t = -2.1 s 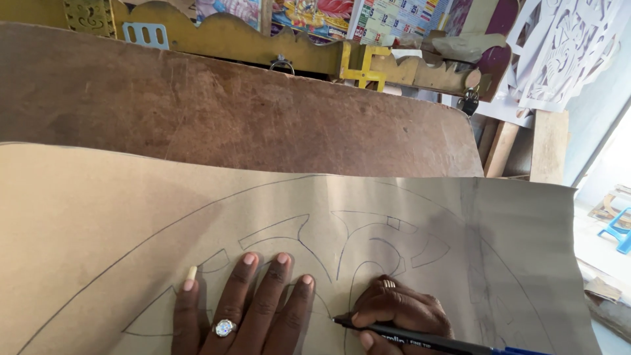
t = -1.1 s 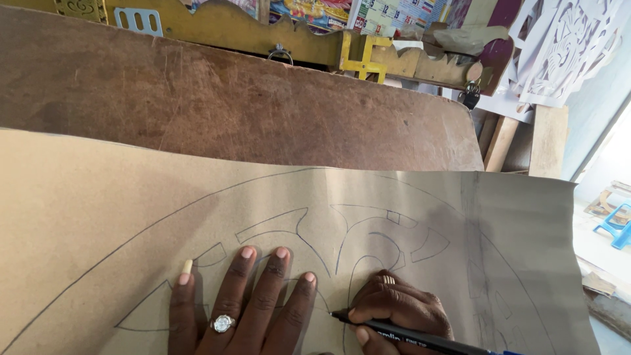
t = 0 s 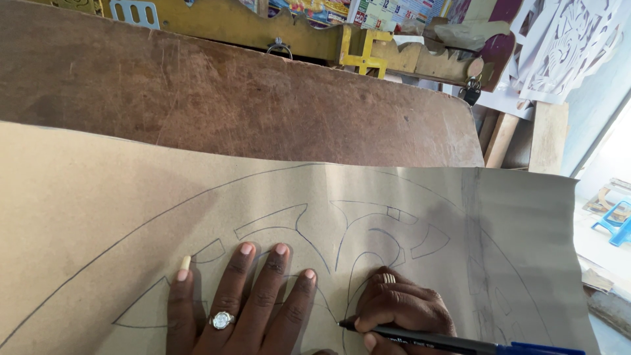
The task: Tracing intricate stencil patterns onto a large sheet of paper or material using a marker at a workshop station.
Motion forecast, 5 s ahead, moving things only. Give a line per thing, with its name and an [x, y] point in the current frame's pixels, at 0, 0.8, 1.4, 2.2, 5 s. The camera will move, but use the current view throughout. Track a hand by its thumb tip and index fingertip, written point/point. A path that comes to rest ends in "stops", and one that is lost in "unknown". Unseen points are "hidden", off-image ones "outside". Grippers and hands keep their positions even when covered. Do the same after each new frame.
black marker pen with blue cap: [454, 342] [466, 346] [467, 347] [455, 344] hidden
right hand: [360, 327]/[370, 326] [360, 341]/[373, 335] [362, 341]/[373, 337] [358, 326]/[365, 322] unknown

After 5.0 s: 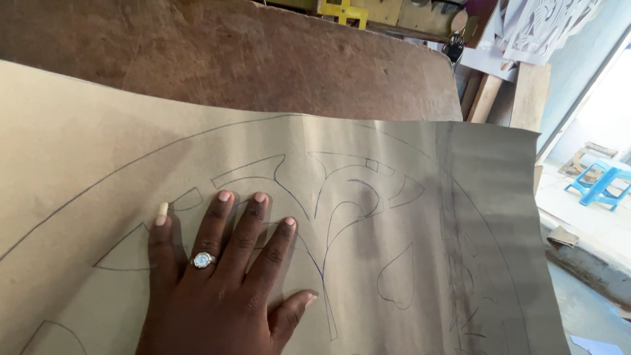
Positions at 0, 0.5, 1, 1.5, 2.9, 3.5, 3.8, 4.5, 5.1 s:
black marker pen with blue cap: hidden hidden [425, 309] [427, 244] [425, 248] [426, 247] [430, 247] [427, 247] [434, 253]
left hand: [304, 295]/[282, 225] [276, 273]/[249, 201] [266, 266]/[232, 195] [297, 310]/[282, 232] [302, 312]/[285, 233] stops

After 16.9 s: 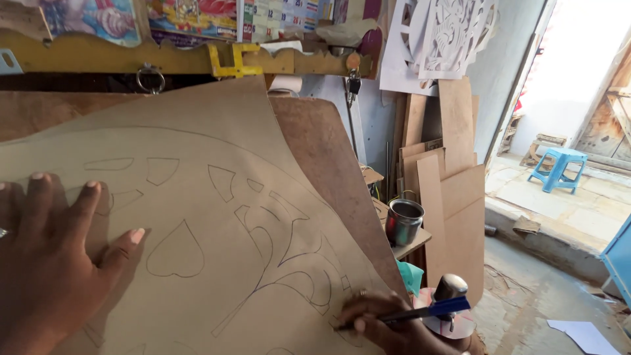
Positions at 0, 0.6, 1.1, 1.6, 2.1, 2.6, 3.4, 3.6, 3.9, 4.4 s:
black marker pen with blue cap: hidden [400, 301] [401, 301] [401, 301] [401, 301] [402, 302] [402, 303] [403, 302] [415, 294] [423, 298]
large brown paper sheet with stencil drawing: [177, 242] [193, 240] stops
left hand: [136, 237]/[87, 192] [126, 240]/[81, 200] [127, 244]/[82, 203] [128, 246]/[82, 205] [129, 243]/[86, 202] [129, 244]/[86, 204] [131, 243]/[84, 203] [129, 244]/[85, 205] [128, 245]/[85, 208] [124, 244]/[79, 209]

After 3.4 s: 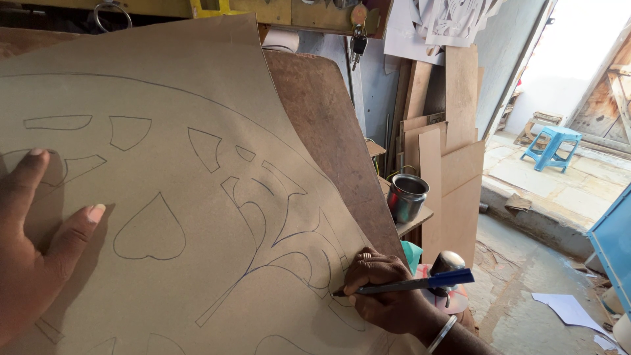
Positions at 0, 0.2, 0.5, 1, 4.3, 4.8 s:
black marker pen with blue cap: [404, 285] [406, 285] [417, 276] [424, 281] hidden hidden
large brown paper sheet with stencil drawing: [175, 208] [175, 208] [175, 208] [175, 208] [146, 275] [173, 269]
left hand: [99, 208]/[39, 158] [97, 210]/[40, 160] [97, 211]/[40, 164] [92, 209]/[34, 165] [157, 334]/[150, 244] [182, 301]/[160, 212]
right hand: [353, 295]/[355, 295] [354, 297]/[357, 295] [362, 294]/[364, 289] [369, 285]/[369, 277] unknown

